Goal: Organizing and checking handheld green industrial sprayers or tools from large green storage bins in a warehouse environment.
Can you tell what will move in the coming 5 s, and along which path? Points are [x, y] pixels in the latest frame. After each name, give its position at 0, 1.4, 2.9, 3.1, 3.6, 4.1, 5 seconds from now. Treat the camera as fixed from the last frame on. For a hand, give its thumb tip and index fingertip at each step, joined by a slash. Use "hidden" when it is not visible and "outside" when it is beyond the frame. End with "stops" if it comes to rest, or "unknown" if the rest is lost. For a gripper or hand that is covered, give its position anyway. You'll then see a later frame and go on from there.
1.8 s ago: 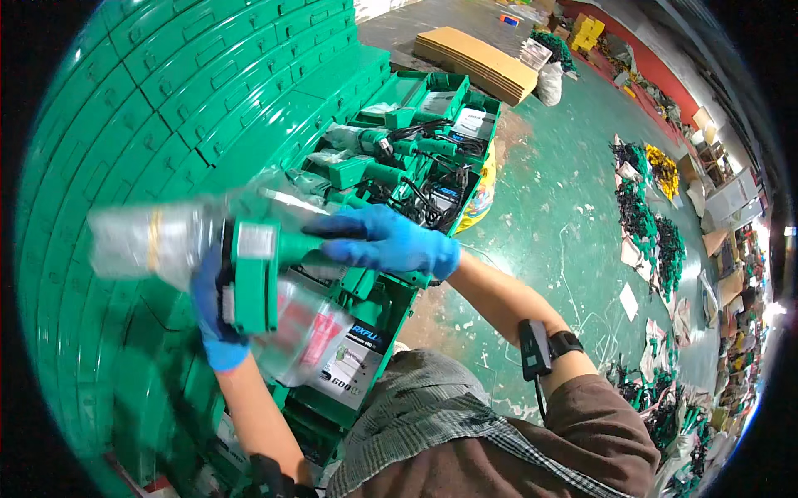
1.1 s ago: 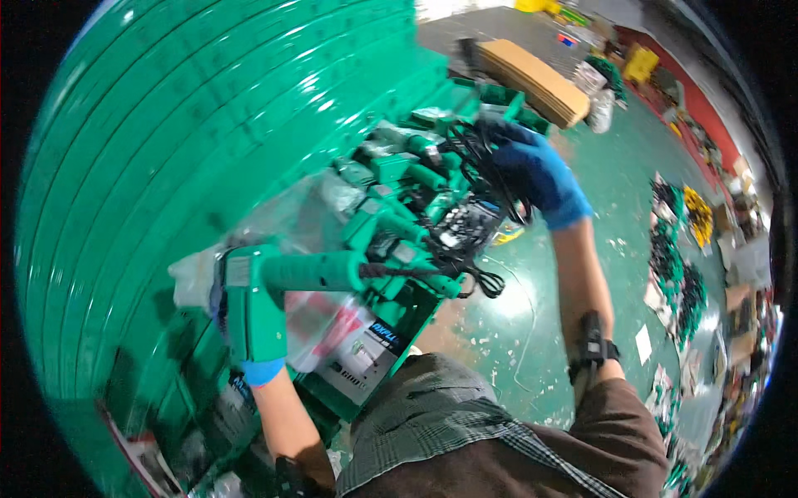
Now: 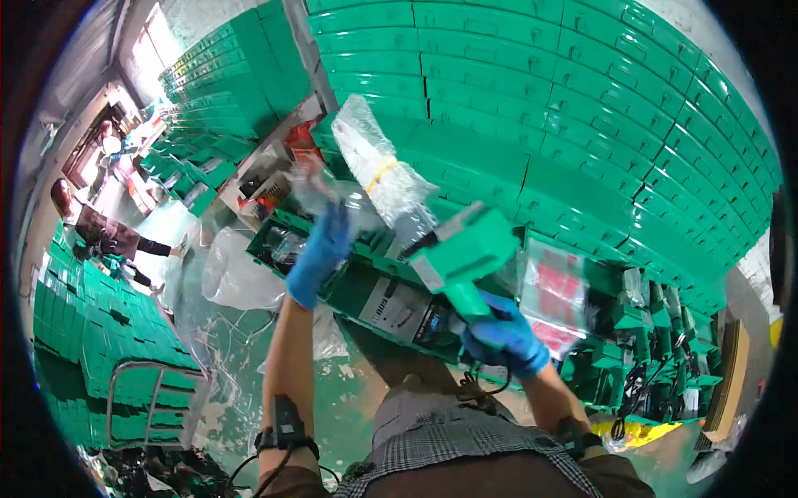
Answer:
green power tool with bubble-wrapped blade: [436, 247] [465, 221] [501, 202] [447, 188] [434, 168] [412, 190] [460, 223]
clear plastic bag: [327, 197] [411, 203] [502, 149] [446, 156] [428, 167] [410, 190] [464, 226]
left hand: [341, 220]/[339, 201] [386, 268]/[393, 242] [460, 236]/[496, 219] [459, 278]/[487, 269] [404, 300]/[415, 297] [398, 243]/[412, 237] [404, 259]/[431, 247]
right hand: [479, 332]/[456, 302] [501, 283]/[473, 276] [491, 270]/[497, 255] [463, 270]/[463, 257] [448, 262]/[450, 258] [426, 344]/[437, 326] [435, 352]/[428, 335]

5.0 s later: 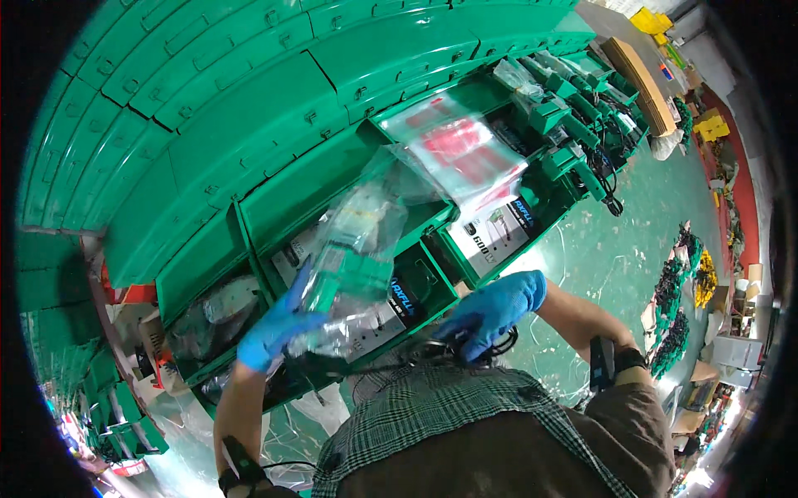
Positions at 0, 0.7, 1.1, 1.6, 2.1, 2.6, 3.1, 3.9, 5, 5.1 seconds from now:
green power tool with bubble-wrapped blade: [349, 261] [330, 236] [324, 242] [335, 241] [380, 219] stops
green power tool with bubble-wrapped blade: [542, 110] [542, 110] [542, 110] [542, 110] [542, 110] [542, 110] [542, 110] [542, 110] [632, 114] [630, 142]
clear plastic bag: [353, 255] [357, 210] [354, 218] [361, 221] [384, 214] stops
clear plastic bag: hidden hidden hidden hidden [401, 157] [213, 266] [332, 169] [414, 182] [501, 100] [527, 71]
left hand: [323, 322]/[313, 264] [289, 252]/[291, 217] [326, 285]/[319, 275] [305, 238]/[307, 237] [370, 151]/[369, 147] [230, 269]/[211, 252] [343, 205]/[334, 202] [362, 201]/[356, 192] [534, 138]/[497, 118] [553, 93]/[529, 83]
right hand: [468, 361]/[431, 344] [357, 270]/[341, 261] [353, 282]/[346, 265] [373, 279]/[369, 261] [483, 179]/[490, 162] [477, 182]/[489, 136] [442, 202]/[442, 158] [464, 181]/[467, 148] [677, 160]/[655, 157] [677, 182]/[653, 178]

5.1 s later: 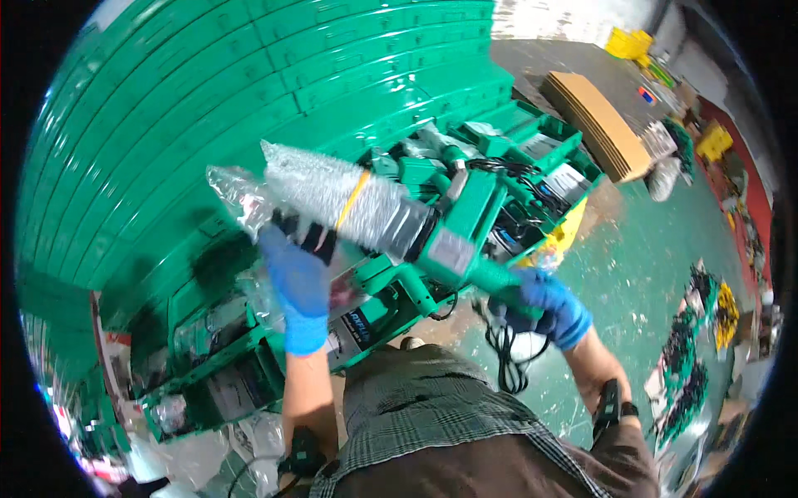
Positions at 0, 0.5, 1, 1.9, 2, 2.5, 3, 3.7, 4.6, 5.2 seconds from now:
green power tool with bubble-wrapped blade: [430, 243] [333, 320] [257, 397] [183, 409] [183, 398] [152, 394] [183, 413] [219, 398] [210, 392] [217, 386]
clear plastic bag: [247, 212] [170, 309] [168, 389] [144, 425] [156, 411] [160, 401] [197, 411] [227, 392] [219, 386] [232, 381]
left hand: [273, 225]/[282, 210] [169, 317]/[161, 302] [191, 400]/[163, 391] [205, 438]/[181, 408] [235, 436]/[209, 408] [184, 416]/[185, 399] [211, 455]/[209, 439] [230, 407]/[231, 381] [218, 404]/[213, 389] [215, 395]/[220, 387]
right hand: [529, 291]/[488, 287] [418, 375]/[383, 324] [333, 426]/[300, 390] [240, 442]/[216, 417] [226, 420]/[225, 410] [219, 417]/[199, 386] [237, 468]/[245, 462] [243, 421]/[232, 411] [254, 413]/[243, 401] [248, 409]/[252, 401]

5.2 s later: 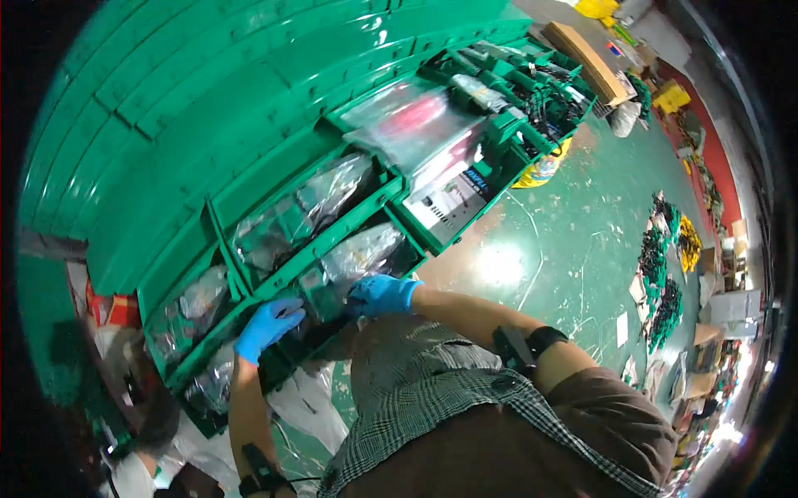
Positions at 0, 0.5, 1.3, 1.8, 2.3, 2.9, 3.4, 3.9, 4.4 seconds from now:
green power tool with bubble-wrapped blade: [327, 284] [404, 216] stops
stack of red-printed plastic bags: [414, 131] [414, 131] [415, 137] [305, 127] [260, 260] [252, 247] stops
clear plastic bag: [343, 271] [406, 214] stops
clear plastic bag: hidden hidden hidden hidden hidden [281, 198] [363, 150] [451, 127] [465, 113]
left hand: [302, 315]/[300, 305] [397, 198]/[363, 198] [418, 164]/[417, 168] [239, 161]/[241, 140] [247, 307]/[212, 317] [283, 216]/[279, 212] [385, 179]/[368, 168] [403, 154]/[429, 135] [422, 130]/[411, 124]
right hand: [356, 314]/[354, 305] [444, 122]/[460, 101] [429, 119]/[426, 120] [414, 10]/[403, 19] [423, 126]/[425, 118] [375, 180]/[371, 130] [370, 170]/[360, 160] [491, 127]/[491, 102] [516, 129]/[515, 98]

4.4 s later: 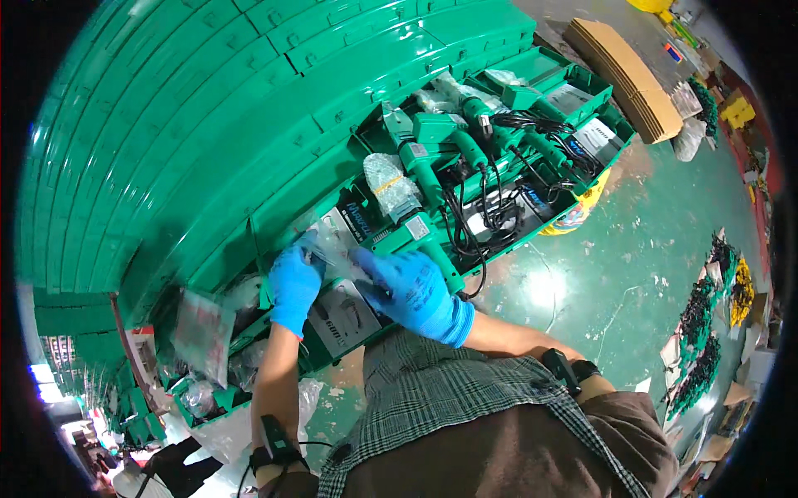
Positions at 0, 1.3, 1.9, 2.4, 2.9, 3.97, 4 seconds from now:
green power tool with bubble-wrapped blade: [408, 222] [330, 270] [288, 276] [342, 235] [336, 252] [300, 197] [299, 195]
clear plastic bag: [330, 249] [265, 151] [210, 212] [246, 227] [239, 224] [309, 201] [318, 200]
left hand: [303, 258]/[301, 245] [293, 213]/[277, 165] [242, 231]/[222, 201] [269, 259]/[250, 245] [228, 255]/[218, 221] [350, 303]/[343, 275] [329, 290]/[310, 258]
right hand: [366, 290]/[358, 250] [351, 322]/[346, 293] [334, 318]/[324, 300] [403, 313]/[379, 268] [400, 313]/[383, 267] [345, 263]/[353, 208] [346, 266]/[353, 211]

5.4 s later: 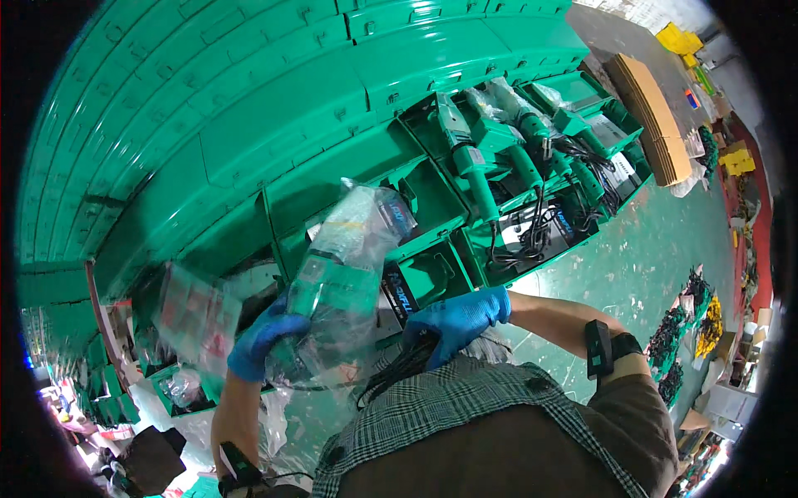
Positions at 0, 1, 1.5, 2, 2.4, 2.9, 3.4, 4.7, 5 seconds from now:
green power tool with bubble-wrapped blade: [339, 276] [350, 226] [352, 228] [359, 223] stops
clear plastic bag: [339, 284] [366, 219] [369, 219] stops
clear plastic bag: hidden hidden hidden [199, 319] [238, 262] [315, 250] [221, 151] hidden hidden
left hand: [300, 325]/[311, 289] [307, 241]/[317, 199] [335, 264]/[333, 257] [214, 324]/[213, 327] [264, 291]/[259, 283] [358, 268]/[345, 257] [222, 199]/[177, 187] [336, 390]/[322, 385] [326, 406]/[315, 396]
right hand: [433, 370]/[409, 347] [386, 251]/[375, 237] [381, 265]/[376, 252] [407, 210]/[405, 193] [310, 292]/[313, 248] [371, 254]/[371, 243] [466, 206]/[479, 188] [361, 362]/[340, 306] [290, 410]/[272, 390]

